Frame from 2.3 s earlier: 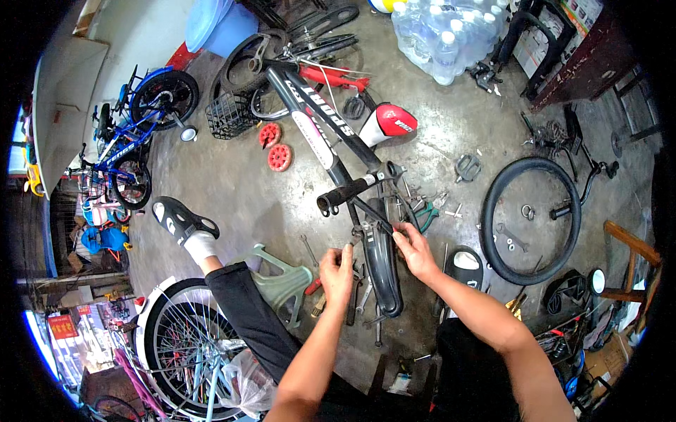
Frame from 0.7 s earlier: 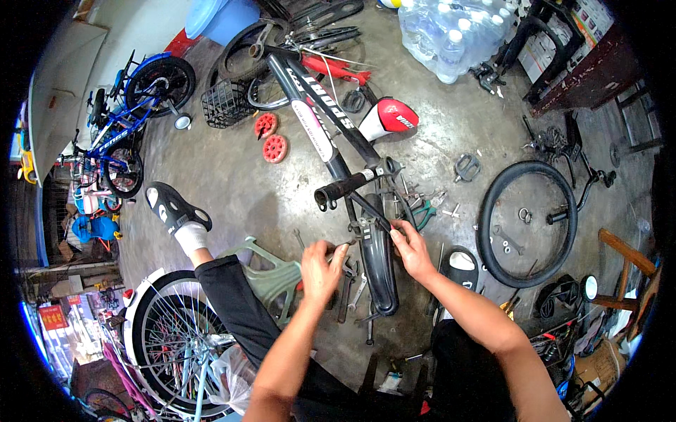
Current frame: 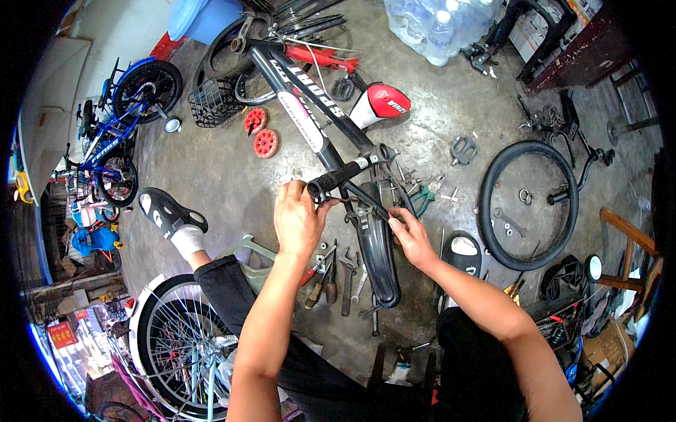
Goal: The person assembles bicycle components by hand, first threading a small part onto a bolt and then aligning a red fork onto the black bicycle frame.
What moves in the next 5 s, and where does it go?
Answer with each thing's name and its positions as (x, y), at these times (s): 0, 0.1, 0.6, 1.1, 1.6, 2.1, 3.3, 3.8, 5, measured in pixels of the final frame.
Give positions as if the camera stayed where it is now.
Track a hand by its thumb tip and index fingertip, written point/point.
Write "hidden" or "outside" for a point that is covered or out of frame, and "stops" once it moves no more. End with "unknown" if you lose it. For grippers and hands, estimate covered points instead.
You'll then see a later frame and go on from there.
small metal wrench: (338, 200) (339, 204) (343, 218) (342, 217) (349, 240) (340, 209) (334, 228) (340, 212) (350, 249)
left hand: (334, 203)/(312, 193) (332, 206)/(314, 204) (335, 220)/(321, 205) (342, 219)/(325, 213) (345, 242)/(331, 245) (345, 216)/(323, 207) (335, 233)/(324, 216) (344, 222)/(321, 208) (375, 255)/(364, 256)

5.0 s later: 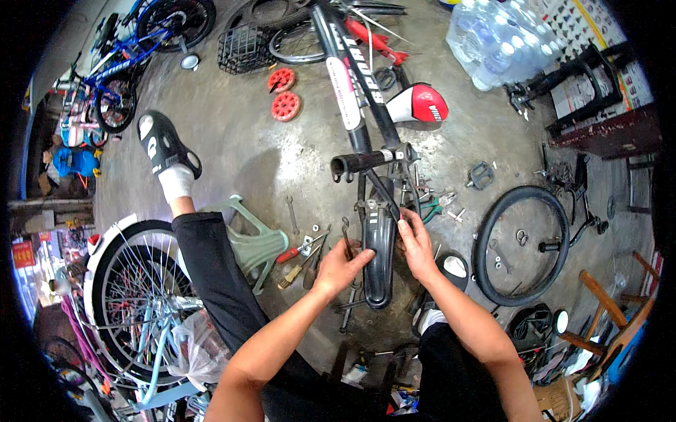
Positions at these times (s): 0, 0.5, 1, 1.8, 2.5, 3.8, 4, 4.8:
black bicycle frame: (360, 139) (379, 138) (348, 172) (352, 179) stops
black plastic fender: (379, 255) (386, 239) (378, 251) (377, 258) (383, 260) (378, 263) (370, 260) (370, 260)
small metal wrench: (346, 238) hidden hidden (337, 302) stops
left hand: (370, 252)/(356, 249) (401, 254)/(375, 247) (388, 253)/(378, 254) (346, 279)/(344, 279) (386, 255)/(369, 235) (386, 255)/(368, 234) (369, 249)/(362, 241) (328, 278)/(313, 272)
right hand: (400, 222)/(398, 213) (408, 214)/(417, 196) (387, 206)/(388, 202) (378, 216)/(379, 213) stops

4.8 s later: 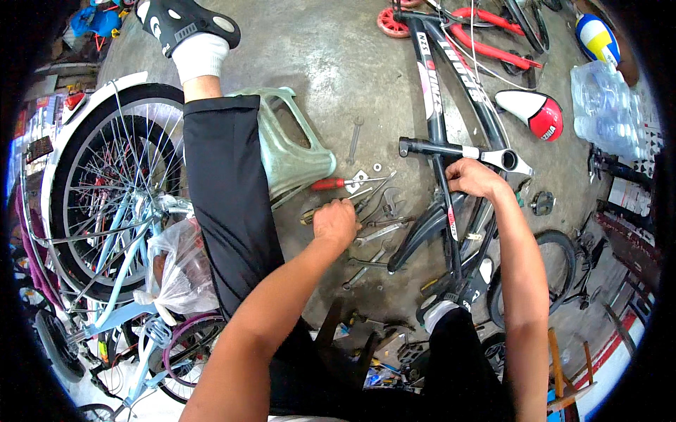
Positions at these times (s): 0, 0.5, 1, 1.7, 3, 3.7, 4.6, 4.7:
yellow-handled screwdriver: (330, 208) (330, 198) (372, 217) (391, 212) (389, 205) stops
left hand: (358, 225)/(342, 212) (316, 211)/(311, 200) (360, 233)/(355, 218) (384, 226)/(379, 213) (367, 205)/(360, 201) (369, 207)/(364, 204) (365, 202)/(362, 201) (362, 199)/(364, 201)

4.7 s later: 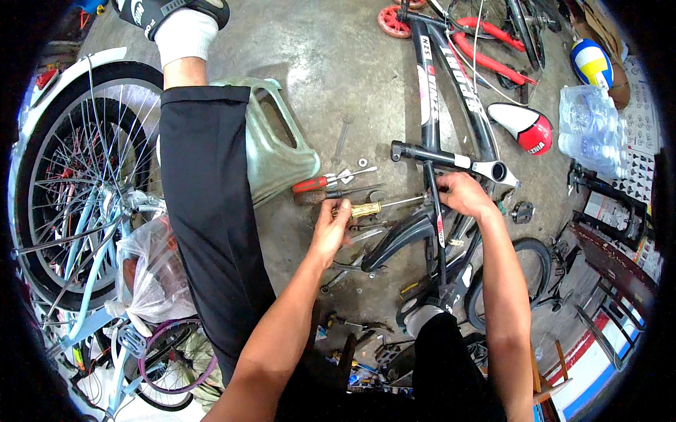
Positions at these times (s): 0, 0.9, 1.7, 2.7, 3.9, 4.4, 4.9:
yellow-handled screwdriver: (376, 208) (375, 206) (374, 203) (374, 203) (374, 204) (375, 205) (341, 208)
left hand: (347, 201)/(347, 202) (346, 198)/(346, 198) (343, 195)/(347, 195) (349, 200)/(339, 192) (345, 195)/(348, 207) (338, 189)/(349, 206) (324, 208)/(310, 211)
right hand: (439, 196)/(439, 192) (441, 196)/(439, 189) (439, 196)/(438, 189) (440, 196)/(440, 191) (440, 198)/(438, 191) (440, 198)/(439, 190) (462, 196)/(463, 191)

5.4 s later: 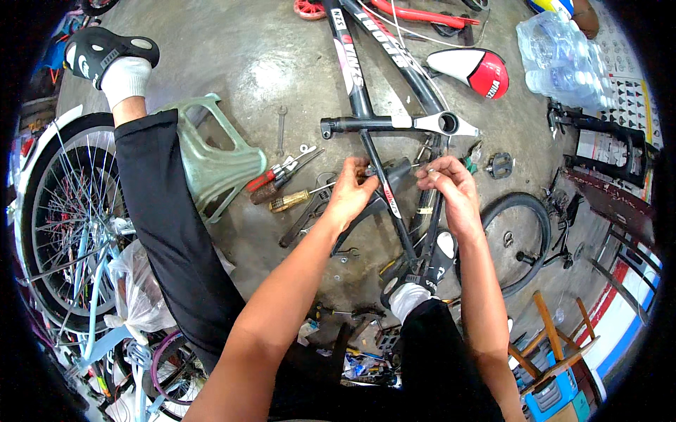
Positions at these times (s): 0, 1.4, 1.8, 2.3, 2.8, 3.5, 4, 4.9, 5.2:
black plastic fender: (370, 203) (352, 197) (348, 196) (369, 265) (324, 296) stops
small silver bolt: (369, 171) (356, 163) (351, 167) (339, 193) hidden hidden (378, 230) (369, 225) (376, 229)
small metal nut: (430, 171) (405, 216) (405, 213) (441, 214) outside (485, 384) (466, 285) (388, 216) (393, 218)
left hand: (376, 178)/(366, 163) (356, 168)/(353, 161) (355, 173)/(352, 169) (339, 194)/(339, 185) (354, 216)/(348, 203) (336, 242)/(339, 239) (378, 225)/(379, 214) (367, 212)/(377, 202) (374, 217)/(383, 208)
right hand: (433, 173)/(429, 169) (408, 221)/(413, 210) (408, 217)/(412, 206) (446, 225)/(450, 211) outside (486, 396)/(504, 385) (468, 300)/(476, 277) (390, 226)/(396, 206) (393, 229)/(406, 218)

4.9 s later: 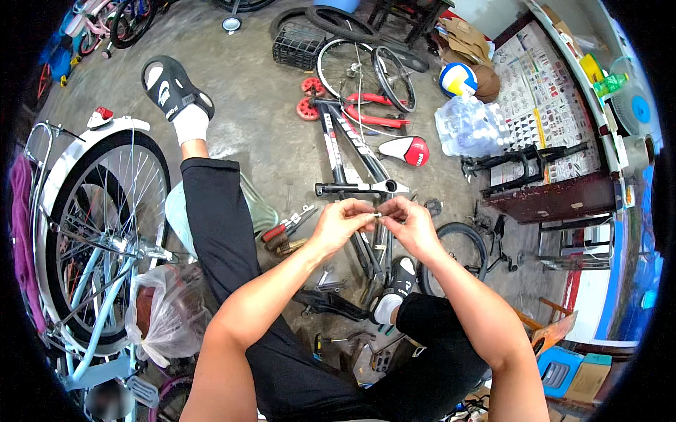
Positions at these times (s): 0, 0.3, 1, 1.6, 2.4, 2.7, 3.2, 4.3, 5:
small silver bolt: (375, 215) (377, 218) (380, 223) (380, 223) (374, 221) hidden hidden (327, 192) (325, 186)
left hand: (370, 215)/(373, 212) (373, 218)/(375, 215) (374, 224)/(377, 221) (375, 224)/(377, 220) (372, 221)/(374, 218) (369, 222)/(373, 217) (326, 195)/(327, 199) (326, 186)/(327, 190) (321, 179)/(326, 183)
right hand: (382, 219)/(383, 210) (383, 222)/(387, 218) (382, 225)/(387, 234) (383, 214)/(384, 235) (379, 209)/(382, 234) (369, 210)/(378, 224) (522, 292)/(518, 306) (365, 232)/(377, 225) (329, 308)/(334, 278)

